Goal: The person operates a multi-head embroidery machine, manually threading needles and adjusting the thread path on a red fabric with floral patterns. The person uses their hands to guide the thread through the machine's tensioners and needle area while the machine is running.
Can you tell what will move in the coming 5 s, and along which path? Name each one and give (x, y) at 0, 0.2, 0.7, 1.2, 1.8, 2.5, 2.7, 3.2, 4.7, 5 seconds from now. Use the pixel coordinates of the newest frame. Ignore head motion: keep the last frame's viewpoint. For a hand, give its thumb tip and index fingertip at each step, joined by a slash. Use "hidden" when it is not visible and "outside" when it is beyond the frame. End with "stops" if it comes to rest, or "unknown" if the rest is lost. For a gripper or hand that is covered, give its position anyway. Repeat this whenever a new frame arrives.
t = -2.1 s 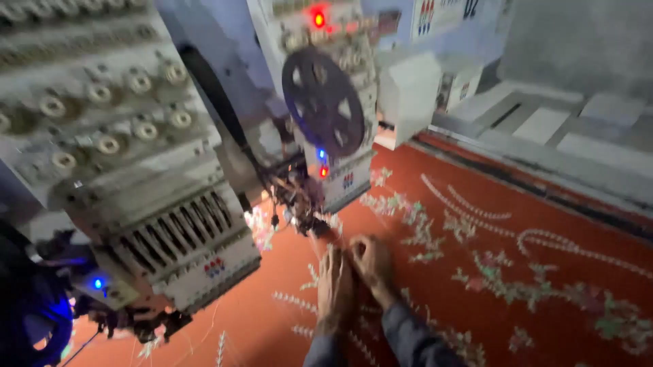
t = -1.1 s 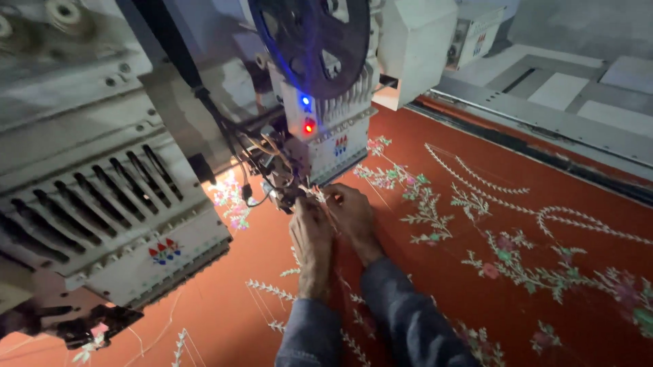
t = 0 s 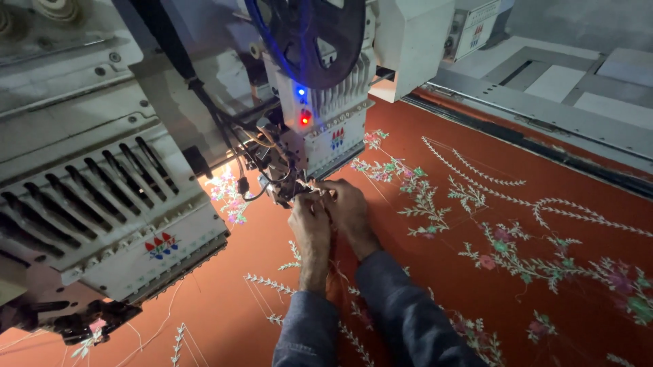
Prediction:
white embroidery thread: (320, 195) (322, 199) (327, 199) (329, 203) (332, 200) (330, 202) (329, 205) (329, 196) stops
left hand: (315, 205)/(320, 199) (312, 206)/(317, 200) (316, 200)/(321, 199) (312, 192)/(316, 188) (334, 170)/(332, 168) (343, 176)/(339, 170) (341, 180)/(334, 175) (330, 175)/(327, 175) (318, 192)/(326, 191) (314, 187)/(327, 194)
right hand: (323, 190)/(316, 184) (326, 194)/(323, 189) (330, 174)/(323, 177) (316, 160)/(316, 157) (339, 190)/(333, 184) (326, 198)/(313, 158) (325, 204)/(312, 158) (328, 176)/(320, 165) (328, 163)/(329, 160) (328, 167)/(330, 163)

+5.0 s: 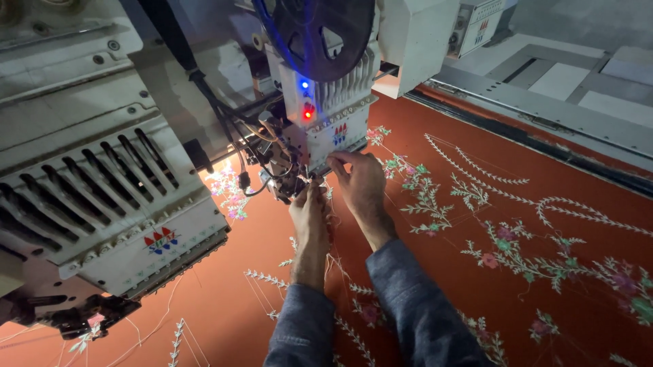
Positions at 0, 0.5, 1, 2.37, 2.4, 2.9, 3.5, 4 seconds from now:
white embroidery thread: (325, 189) (327, 189) (326, 190) (325, 194) (325, 192) (330, 199) (326, 214) (330, 213)
left hand: (314, 183)/(327, 190) (319, 187)/(326, 186) (317, 182)/(327, 188) (315, 178)/(319, 184) (315, 177)/(319, 184) (344, 215)/(343, 205) (323, 210)/(326, 212) (318, 201)/(327, 201)
right hand: (328, 162)/(330, 159) (330, 161)/(330, 160) (329, 159)/(332, 157) (318, 169)/(321, 168) (318, 169)/(320, 167) (322, 180)/(328, 186) (336, 202)/(330, 196) (331, 204)/(324, 199)

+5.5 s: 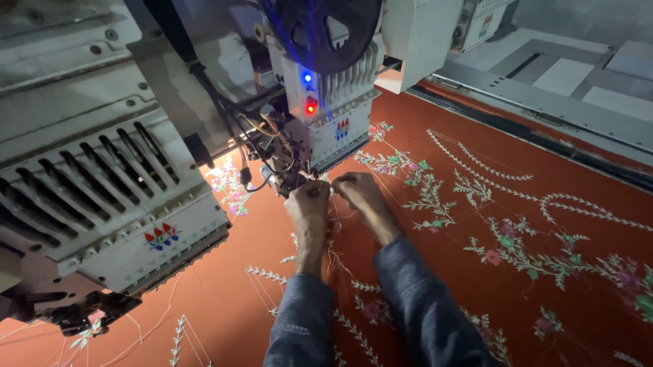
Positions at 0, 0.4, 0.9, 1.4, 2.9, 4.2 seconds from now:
white embroidery thread: (333, 202) (332, 199) (329, 195) (326, 193) (333, 218) (331, 212)
left hand: (326, 186)/(326, 183) (325, 186)/(327, 184) (321, 183)/(321, 181) (317, 182)/(318, 179) (331, 229)/(341, 229) (252, 172)/(245, 160)
right hand: (336, 185)/(333, 185) (332, 188)/(331, 184) (335, 187)/(324, 177) (331, 182)/(321, 173) (335, 186)/(325, 189) (330, 191)/(319, 197)

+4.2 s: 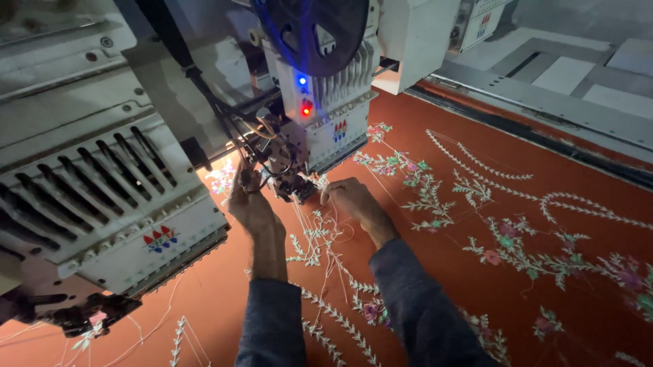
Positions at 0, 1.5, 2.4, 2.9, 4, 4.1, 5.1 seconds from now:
left hand: (251, 173)/(243, 162) (338, 212)/(343, 209) (330, 213)/(348, 222) (342, 263)/(355, 257) (317, 197)/(317, 195) (316, 199)/(313, 196) (321, 196)/(322, 218)
right hand: (329, 191)/(318, 198) (331, 188)/(325, 188) (345, 188)/(334, 197) (347, 190)/(330, 197) (329, 198)/(304, 182) (327, 206)/(303, 184) (338, 199)/(323, 199)

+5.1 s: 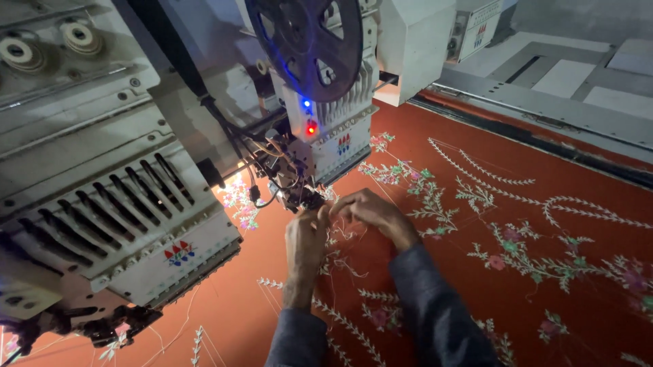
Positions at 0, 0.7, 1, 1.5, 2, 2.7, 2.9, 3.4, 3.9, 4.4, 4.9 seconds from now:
left hand: (328, 208)/(330, 229) (330, 211)/(325, 209) (331, 216)/(324, 214) (323, 214)/(320, 215) (317, 208)/(319, 222) (290, 202)/(302, 219) (298, 195)/(313, 208) (330, 221)/(327, 215) (304, 202)/(319, 236) (330, 218)/(330, 220) (331, 224)/(339, 222)
right hand: (345, 210)/(330, 211) (327, 205)/(317, 195) (319, 235)/(310, 210) (322, 223)/(319, 213) (322, 216)/(317, 209) (326, 209)/(327, 204) (331, 206)/(330, 201) (328, 209)/(328, 204) (329, 208)/(329, 204) (330, 210)/(328, 206) (341, 213)/(333, 217)

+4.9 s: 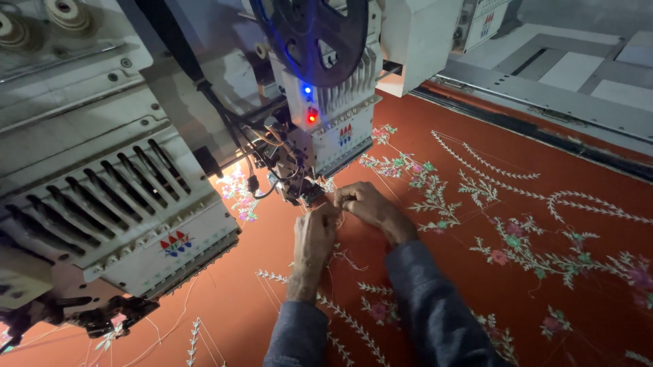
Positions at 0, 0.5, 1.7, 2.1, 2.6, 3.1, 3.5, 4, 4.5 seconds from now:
white embroidery thread: (339, 214) (334, 215) (334, 212) (328, 223) (329, 217) (324, 216) (327, 212) stops
left hand: (332, 216)/(340, 214) (318, 204)/(321, 210) (328, 200)/(327, 197) (327, 211)/(327, 208) (331, 207)/(326, 206) (312, 202)/(318, 213) (304, 202)/(312, 215) (313, 200)/(317, 206) (313, 200)/(317, 207)
right hand: (342, 206)/(334, 209) (352, 205)/(345, 212) (364, 180)/(343, 174) (328, 228)/(311, 197) (326, 215)/(324, 206) (323, 206)/(320, 199) (329, 190)/(331, 185) stops

